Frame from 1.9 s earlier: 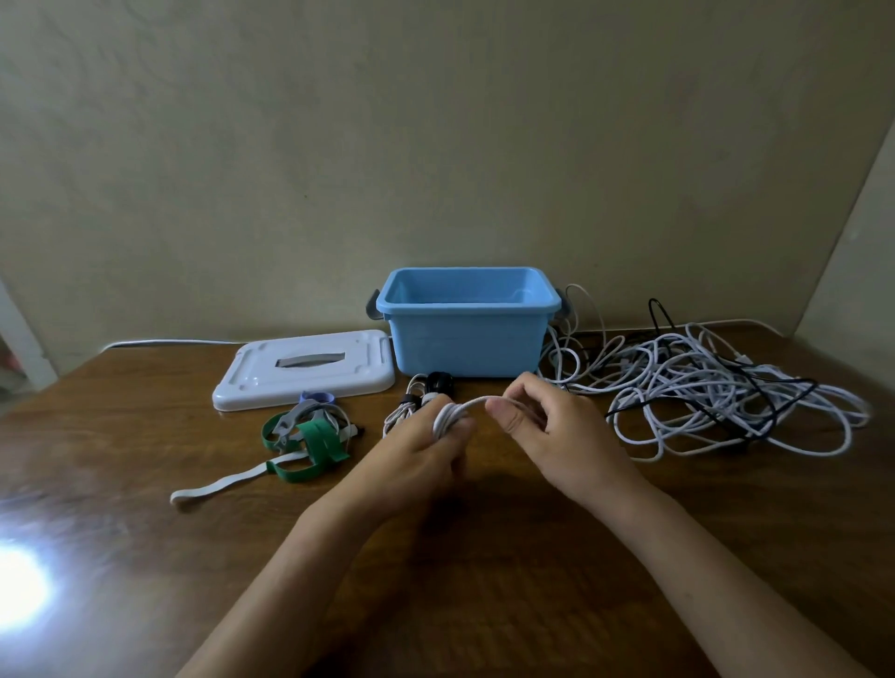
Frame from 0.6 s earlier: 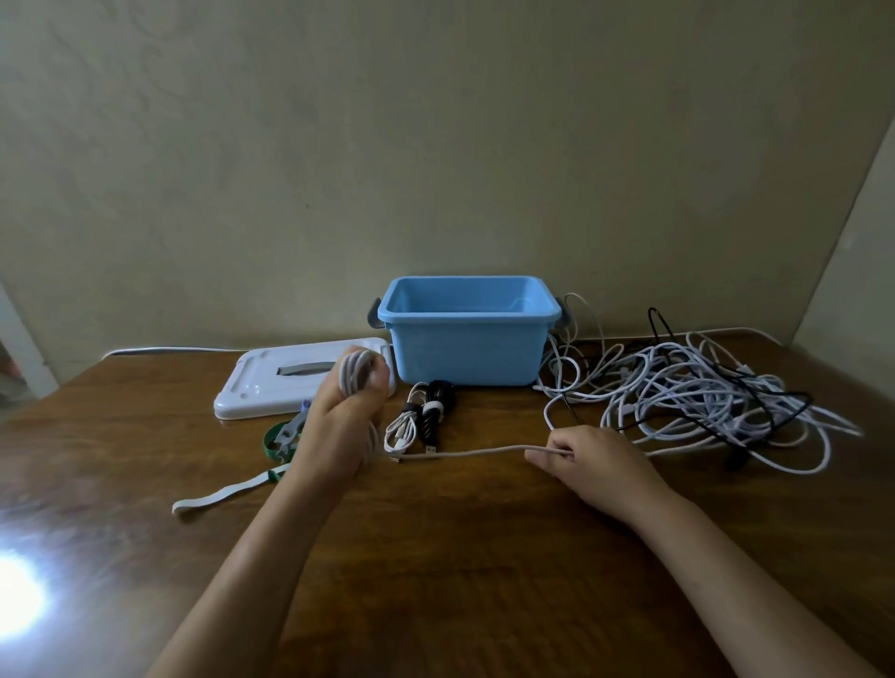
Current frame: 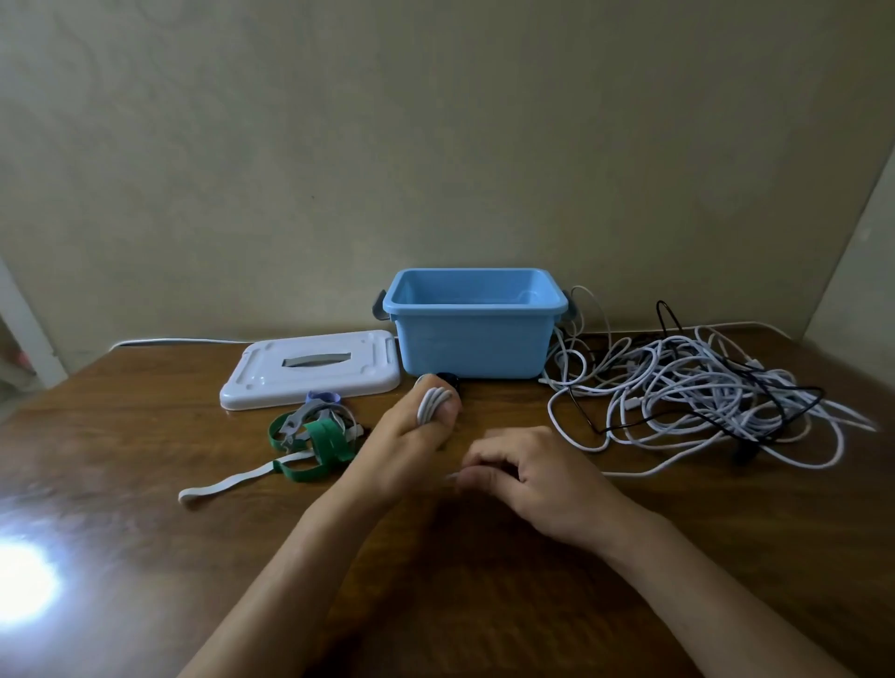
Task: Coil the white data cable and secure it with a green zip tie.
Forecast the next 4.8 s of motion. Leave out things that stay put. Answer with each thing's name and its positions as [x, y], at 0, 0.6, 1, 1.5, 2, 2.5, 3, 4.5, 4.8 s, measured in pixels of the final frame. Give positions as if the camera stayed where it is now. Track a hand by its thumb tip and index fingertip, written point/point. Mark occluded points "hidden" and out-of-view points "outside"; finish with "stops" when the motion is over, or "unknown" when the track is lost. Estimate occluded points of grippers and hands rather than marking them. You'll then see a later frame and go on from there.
white data cable: [432, 405] [449, 416] [467, 433] [440, 410] [414, 391] [416, 388] [414, 388] [462, 438] [439, 418]
left hand: [455, 398]/[461, 412] [500, 422]/[484, 433] [485, 450]/[494, 451] [474, 400]/[495, 381] [445, 372]/[457, 402] [450, 368]/[454, 386] [441, 375]/[437, 392] [482, 462]/[485, 449] [463, 430]/[470, 423]
right hand: [451, 473]/[452, 478] [472, 430]/[469, 452] [481, 431]/[526, 433] [501, 425]/[506, 447] [485, 429]/[496, 450] [440, 477]/[461, 502] [458, 466]/[459, 470] [496, 392]/[505, 425] [487, 399]/[470, 416]

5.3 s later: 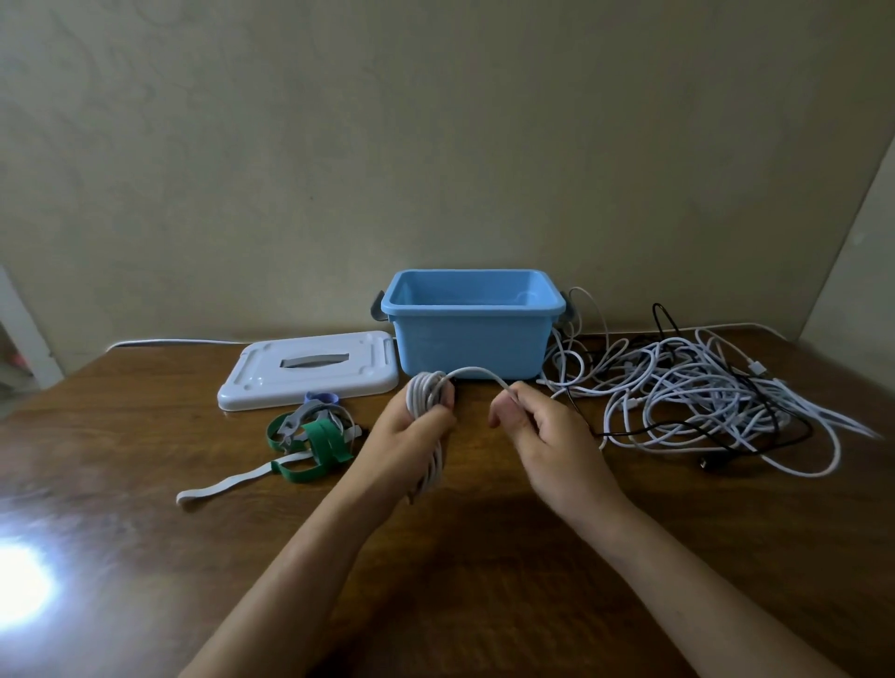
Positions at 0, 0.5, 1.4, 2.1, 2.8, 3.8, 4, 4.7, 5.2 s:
white data cable: [425, 398] [450, 418] [374, 376] [458, 424] [455, 423] [486, 432] [492, 434] [495, 458] [252, 415]
left hand: [453, 411]/[460, 404] [496, 423]/[494, 419] [409, 368]/[412, 380] [494, 440]/[491, 430] [501, 451]/[495, 426] [492, 453]/[493, 420] [504, 460]/[496, 415] [498, 454]/[483, 447] [275, 422]/[278, 443]
right hand: [498, 394]/[489, 426] [471, 450]/[463, 470] [454, 481]/[459, 482] [468, 432]/[481, 427] [480, 420]/[479, 415] [463, 419]/[487, 447] [467, 410]/[499, 462] [484, 404]/[502, 471] [374, 419]/[366, 411]

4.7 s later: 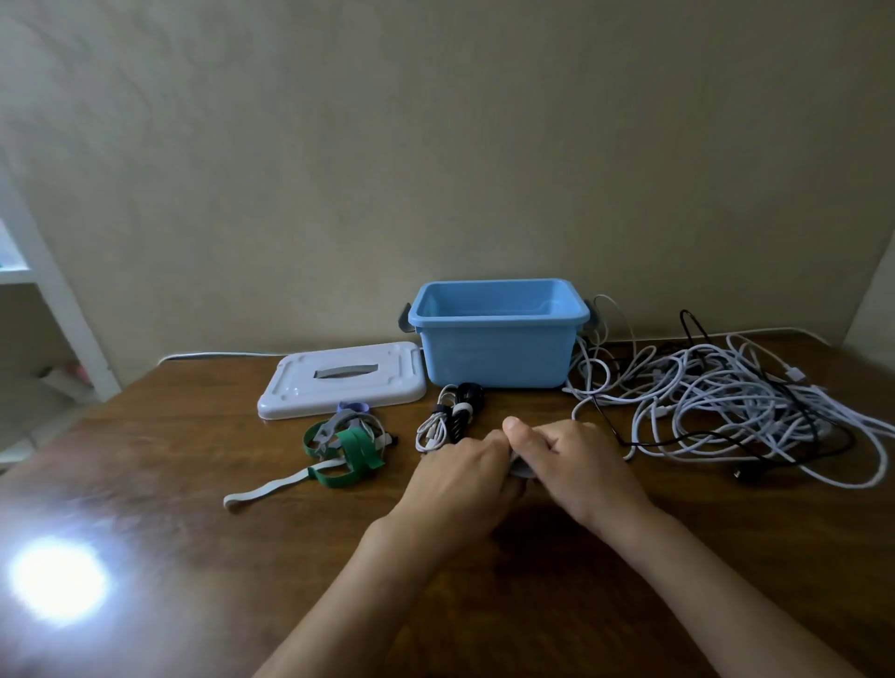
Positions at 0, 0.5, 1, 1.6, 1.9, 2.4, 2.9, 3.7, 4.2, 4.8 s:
white data cable: [520, 466] [290, 423] [311, 421] [305, 422] [312, 426] [324, 416] [482, 398] [473, 414] [486, 414] [500, 442]
green zip tie strap: [358, 449] [358, 449] [355, 445] [360, 427] [373, 410] [449, 429] [519, 439] [539, 443] [496, 440] [500, 422]
left hand: [522, 461]/[508, 454] [310, 430]/[314, 450] [332, 426]/[339, 430] [327, 429]/[333, 426] [333, 434]/[337, 428] [351, 424]/[356, 424] [511, 407]/[505, 419] [506, 416]/[500, 431] [504, 432]/[506, 437] [518, 434]/[524, 445]
right hand: [508, 412]/[527, 479] [402, 427]/[395, 419] [352, 437]/[348, 419] [378, 418]/[365, 405] [401, 394]/[378, 389] [436, 390]/[437, 394] [534, 430]/[512, 408] [531, 404]/[506, 413] [498, 428]/[494, 418] [507, 427]/[511, 420]

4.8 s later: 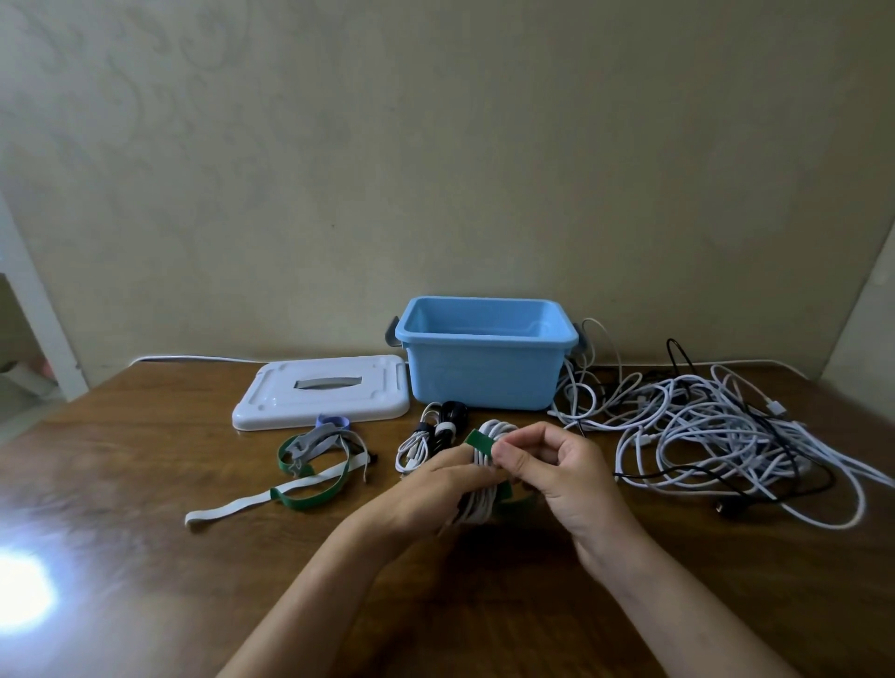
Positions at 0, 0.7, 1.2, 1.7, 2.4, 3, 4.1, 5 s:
white data cable: [484, 468] [490, 462] [466, 444] [516, 500] [520, 509] [512, 514] [478, 499] [498, 487]
green zip tie strap: [485, 447] [508, 500] [472, 453] [521, 471] [521, 466] [518, 472] [483, 464] [501, 456]
right hand: [492, 452]/[497, 445] [480, 457]/[505, 459] [481, 484]/[477, 489] [535, 464]/[512, 466] [520, 450]/[521, 436] [507, 455]/[505, 451] [488, 507]/[488, 468] [489, 495]/[500, 476]

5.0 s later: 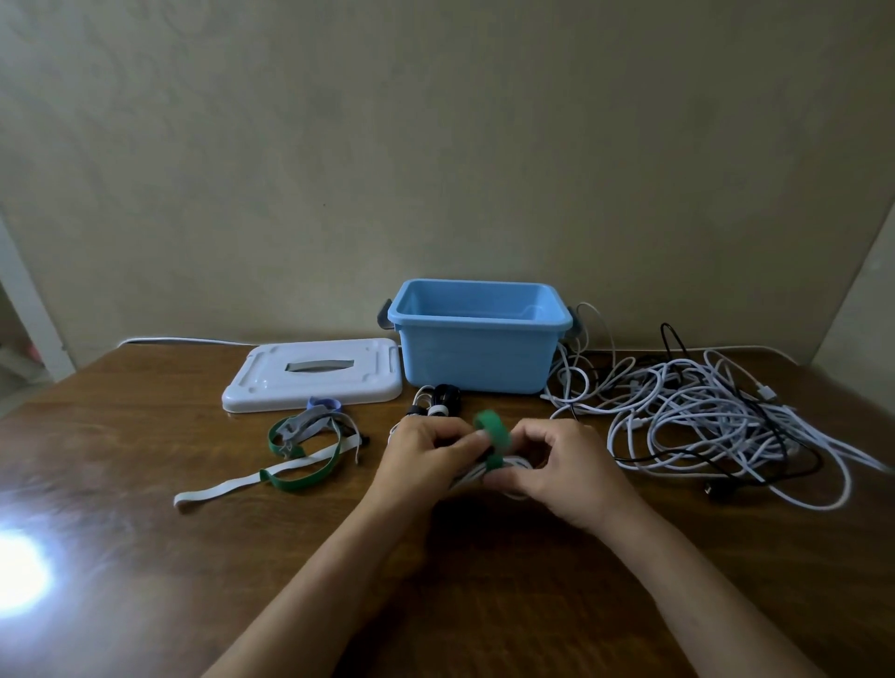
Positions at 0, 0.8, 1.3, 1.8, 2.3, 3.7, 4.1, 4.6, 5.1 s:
white data cable: [489, 468] [508, 485] [475, 461] [474, 463] [476, 457] [480, 449] [487, 455] stops
green zip tie strap: [492, 438] [512, 473] [472, 443] [480, 438] [486, 443] [469, 447] [476, 448] [486, 466] [490, 467]
left hand: [486, 436]/[492, 446] [496, 457]/[506, 450] [468, 430]/[472, 421] [478, 430]/[481, 433] [474, 430]/[482, 422] [470, 429]/[459, 432] [479, 430]/[476, 440] [489, 438]/[487, 441] [491, 444]/[497, 437]
right hand: [480, 476]/[491, 458] [495, 477]/[509, 444] [476, 476]/[477, 434] [480, 462]/[483, 438] [490, 450]/[488, 441] [467, 478]/[471, 423] [475, 472]/[486, 437] [496, 443]/[495, 441] [500, 440]/[497, 442]

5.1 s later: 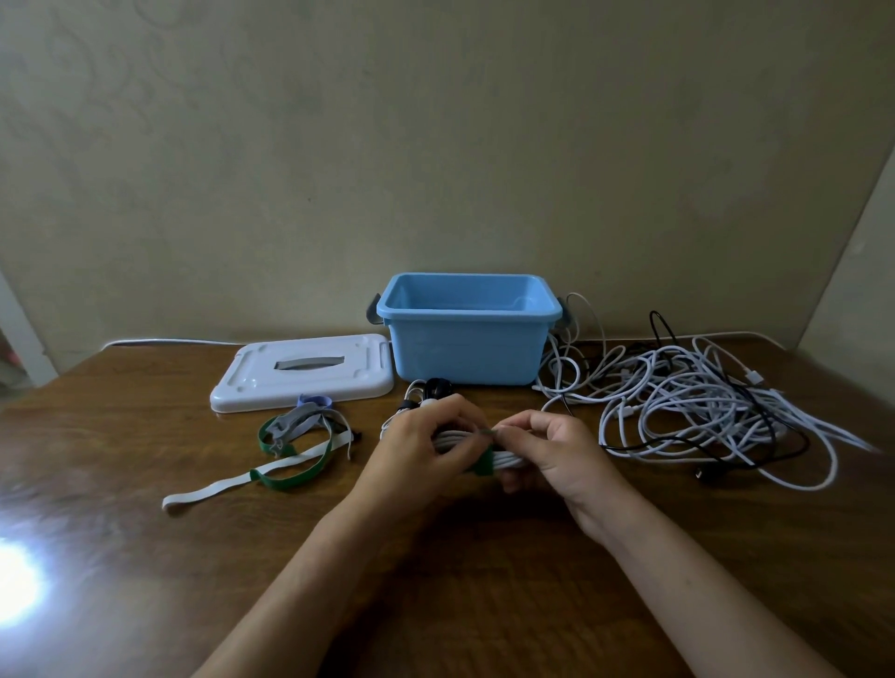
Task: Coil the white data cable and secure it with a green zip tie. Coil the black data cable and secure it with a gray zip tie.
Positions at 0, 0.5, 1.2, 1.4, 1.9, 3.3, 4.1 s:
white data cable: [480, 452] [496, 463] [476, 408] [471, 418] [478, 405] [489, 403] [489, 403]
green zip tie strap: [482, 459] [497, 463] [463, 408] [473, 418] [472, 393] stops
black data cable: [723, 432] [723, 432] [723, 432] [723, 432] [723, 432] [747, 414] [721, 431]
left hand: [484, 435]/[489, 429] [514, 480]/[507, 444] [477, 409]/[472, 410] [471, 402]/[473, 409] [422, 388]/[426, 379] [479, 436]/[488, 418] [523, 455]/[520, 416]
right hand: [492, 431]/[489, 434] [502, 435]/[497, 445] [488, 403]/[472, 421] [476, 413]/[471, 416] [477, 383]/[478, 411] [585, 397]/[575, 383] [516, 437]/[524, 415]

